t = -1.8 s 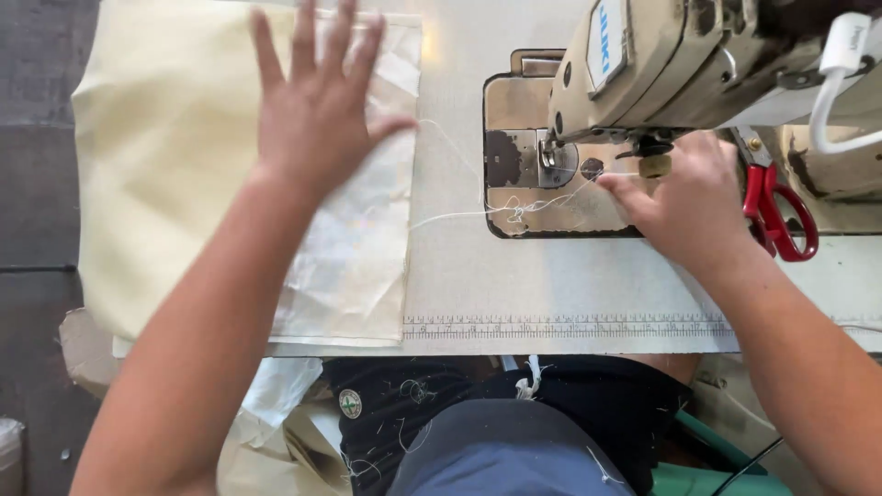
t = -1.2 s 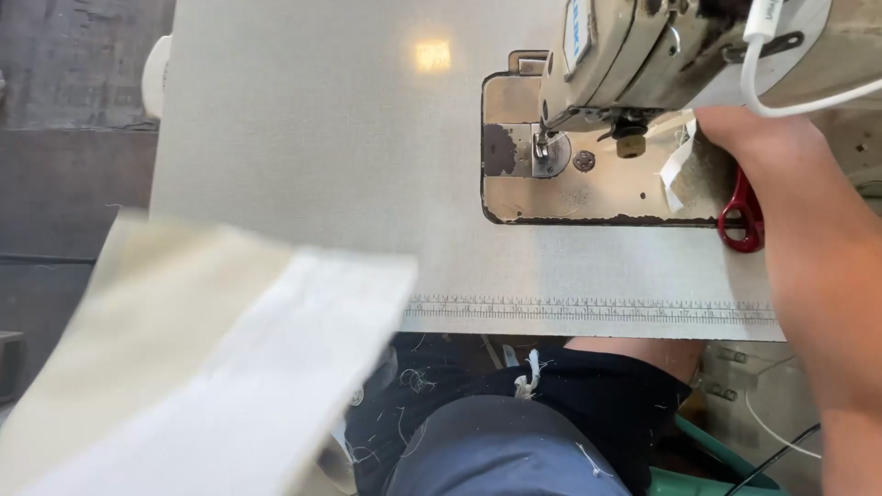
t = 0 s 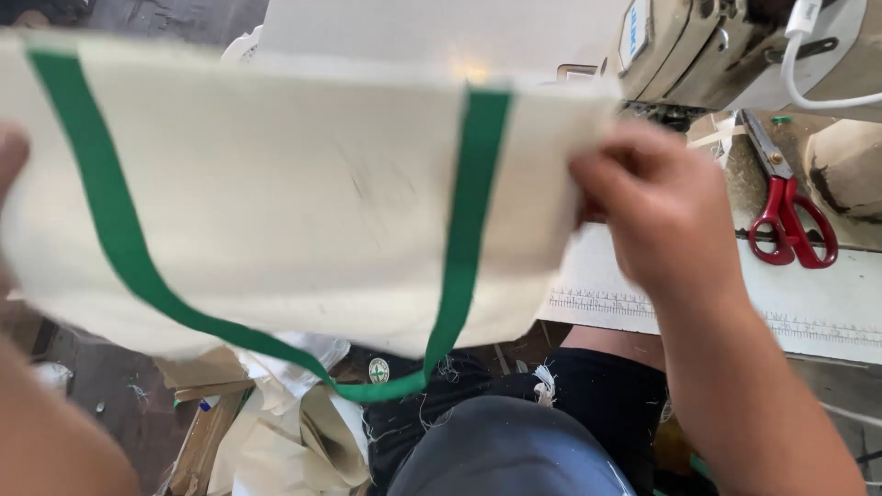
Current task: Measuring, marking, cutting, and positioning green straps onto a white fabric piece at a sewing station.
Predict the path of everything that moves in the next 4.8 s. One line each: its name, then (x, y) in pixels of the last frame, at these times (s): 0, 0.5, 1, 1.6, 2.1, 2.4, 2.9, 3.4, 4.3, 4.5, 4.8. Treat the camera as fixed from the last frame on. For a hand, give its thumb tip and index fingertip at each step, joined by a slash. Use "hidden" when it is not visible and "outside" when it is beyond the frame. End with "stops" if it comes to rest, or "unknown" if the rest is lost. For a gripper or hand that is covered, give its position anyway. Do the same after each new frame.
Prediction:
cream tote bag with green straps: (296, 207) (382, 227) (391, 223) (364, 196) (367, 199) (372, 204) (421, 237) (445, 220) stops
left hand: (43, 134)/(66, 109) (361, 222)/(322, 179) (367, 164)/(350, 106) (405, 193)/(365, 135) (387, 141)/(399, 86) (484, 159)/(481, 118) (554, 224)/(545, 162) (569, 237)/(557, 165) (432, 165)/(414, 120) stops
right hand: (573, 159)/(570, 171) (429, 204)/(442, 152) (428, 199)/(423, 142) (601, 250)/(613, 245) (506, 351)/(504, 336) (456, 349)/(450, 338) (498, 396)/(499, 364) (570, 240)/(572, 195) (567, 238)/(575, 188) stops

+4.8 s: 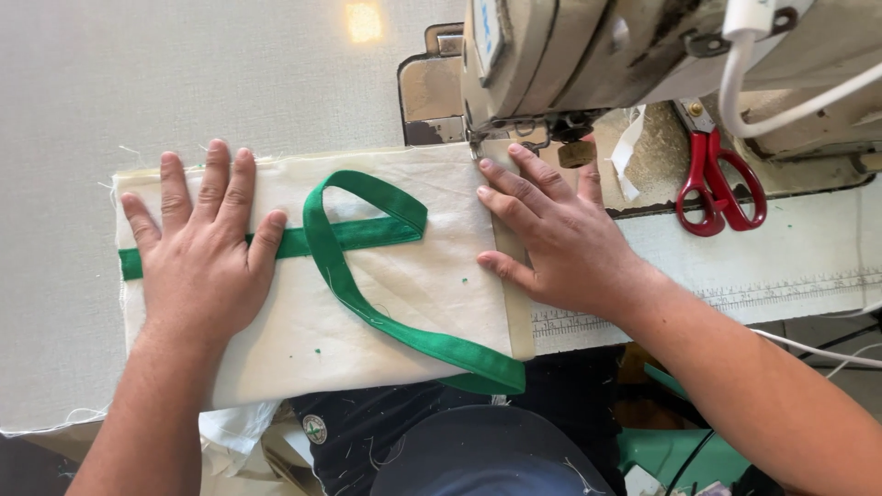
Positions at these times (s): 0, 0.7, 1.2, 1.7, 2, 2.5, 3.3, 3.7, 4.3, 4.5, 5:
cream tote bag with green straps: (324, 276) (322, 252) (330, 289) (326, 295) (328, 285) (325, 274) (316, 211) (325, 223) (317, 222) (315, 216) (312, 165)
left hand: (281, 212)/(245, 149) (274, 193)/(210, 117) (241, 318)/(170, 265) (463, 323)/(488, 317) (457, 346)/(396, 345) (497, 354)/(472, 238) (477, 244)/(462, 146) (474, 335)/(459, 318) (474, 336)/(450, 291) (480, 364)/(451, 290) (475, 321)/(450, 234)
right hand: (481, 263)/(480, 195) (527, 261)/(531, 218) (488, 411)/(478, 378) (481, 412)/(470, 396) (480, 410)/(470, 397) (537, 405)/(536, 379) (512, 271)/(494, 252) (517, 368)/(511, 353) (509, 371)/(510, 370) (514, 376)/(507, 370) (513, 332)/(502, 313)

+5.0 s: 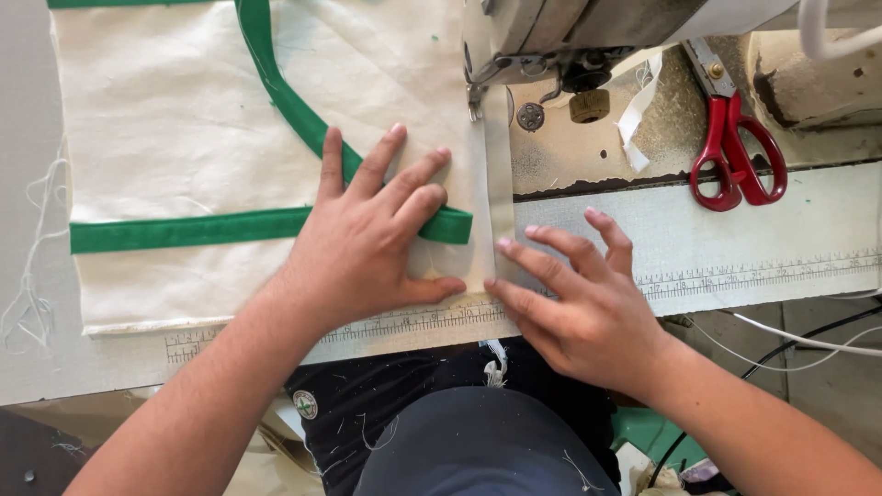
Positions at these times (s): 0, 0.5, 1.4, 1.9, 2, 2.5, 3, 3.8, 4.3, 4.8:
cream tote bag with green straps: (283, 117) (269, 55) outside outside outside (118, 205) (127, 260) (138, 248) (168, 258) (194, 271)
red-handled scissors: (726, 124) (726, 124) (726, 124) (726, 124) (726, 124) (727, 125) (714, 209) (496, 367) (540, 398) (537, 415)
left hand: (463, 294)/(438, 201) (461, 214)/(433, 109) (455, 96)/outside (454, 83)/outside (396, 18)/outside (376, 277)/(314, 180) (410, 307)/(328, 234) (420, 298)/(330, 226) (444, 341)/(363, 274) (444, 341)/(379, 290)
right hand: (503, 306)/(492, 286) (783, 151)/(779, 135) unknown

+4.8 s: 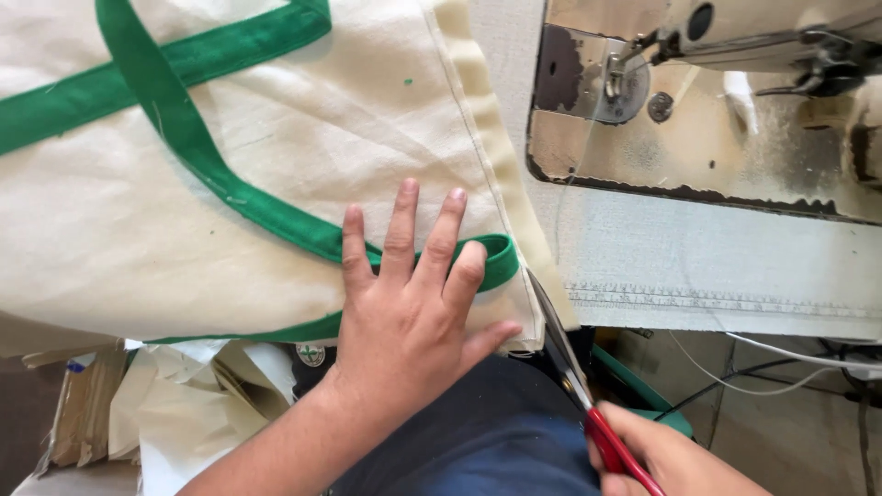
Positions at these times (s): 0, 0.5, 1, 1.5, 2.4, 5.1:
cream tote bag with green straps: (262, 186) (270, 189) (279, 200) (265, 203) (232, 196) outside
red-handled scissors: (590, 408) (581, 399) (577, 391) (566, 359) (568, 265) hidden
left hand: (532, 321)/(469, 254) (529, 332)/(473, 277) (555, 403)/(496, 307) (472, 152)/outside (468, 148)/outside outside
right hand: (592, 464)/(588, 466) (578, 463)/(598, 468) (578, 456)/(583, 457) (564, 418)/(575, 428) (527, 296)/(534, 313) unknown

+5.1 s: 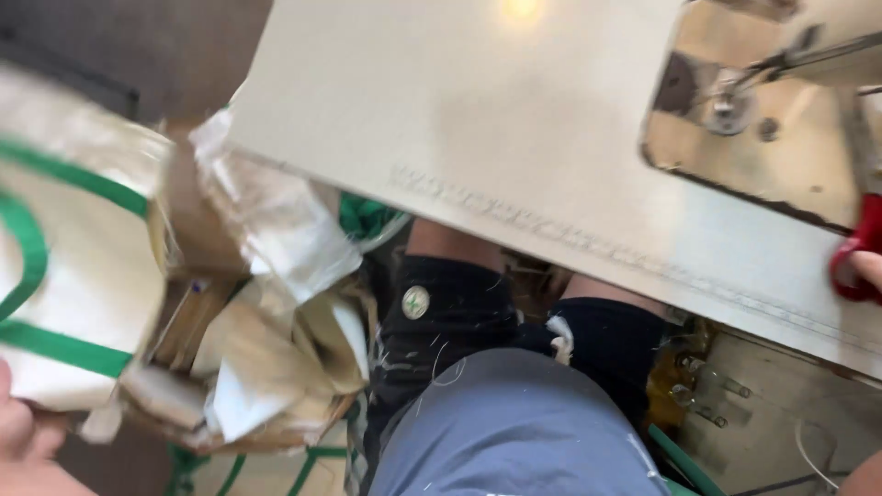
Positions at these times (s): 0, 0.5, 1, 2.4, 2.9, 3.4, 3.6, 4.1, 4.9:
cream tote bag with green straps: (62, 248) outside hidden hidden hidden hidden hidden hidden hidden
white fabric piece: (255, 379) (255, 379) (255, 379) (257, 361) (194, 345) outside hidden (644, 4) (499, 179)
left hand: (16, 339)/(48, 321) outside (342, 493)/outside (278, 400)/(273, 394) (102, 360)/(98, 360) (309, 26)/(330, 1) (497, 176)/(511, 161) (354, 93)/(309, 59) (190, 199)/(96, 86)

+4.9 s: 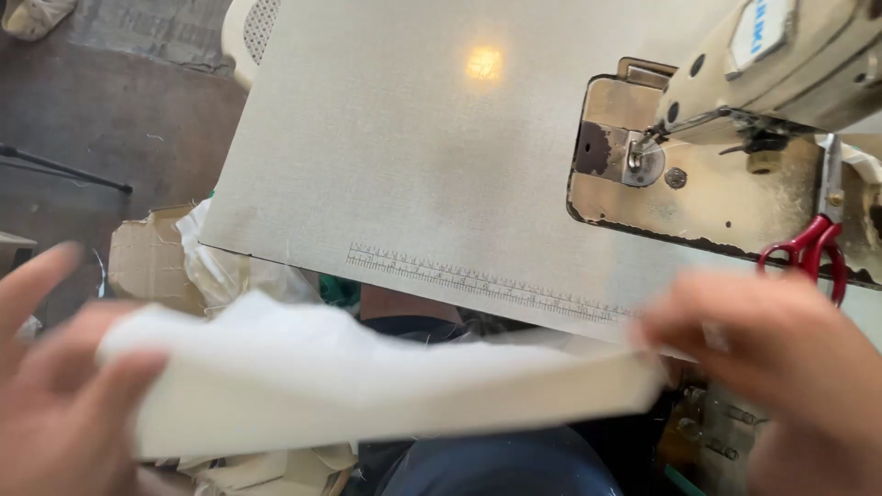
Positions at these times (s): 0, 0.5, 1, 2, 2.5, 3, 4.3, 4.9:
white fabric piece: (386, 386) (425, 182) (422, 234) (367, 163) (433, 197) (422, 173) (416, 167) (416, 167)
left hand: (174, 329)/(88, 242) (278, 211)/(247, 174) (536, 173)/(526, 169) (427, 76)/(398, 66) (543, 155)/(527, 141) (570, 204)/(565, 136) outside (554, 228)/(548, 182)
right hand: (654, 312)/(636, 304) (591, 284)/(585, 266) (574, 304)/(612, 257) (493, 263)/(507, 233) (559, 291)/(564, 278) (568, 343)/(595, 279) outside (582, 394)/(577, 372)

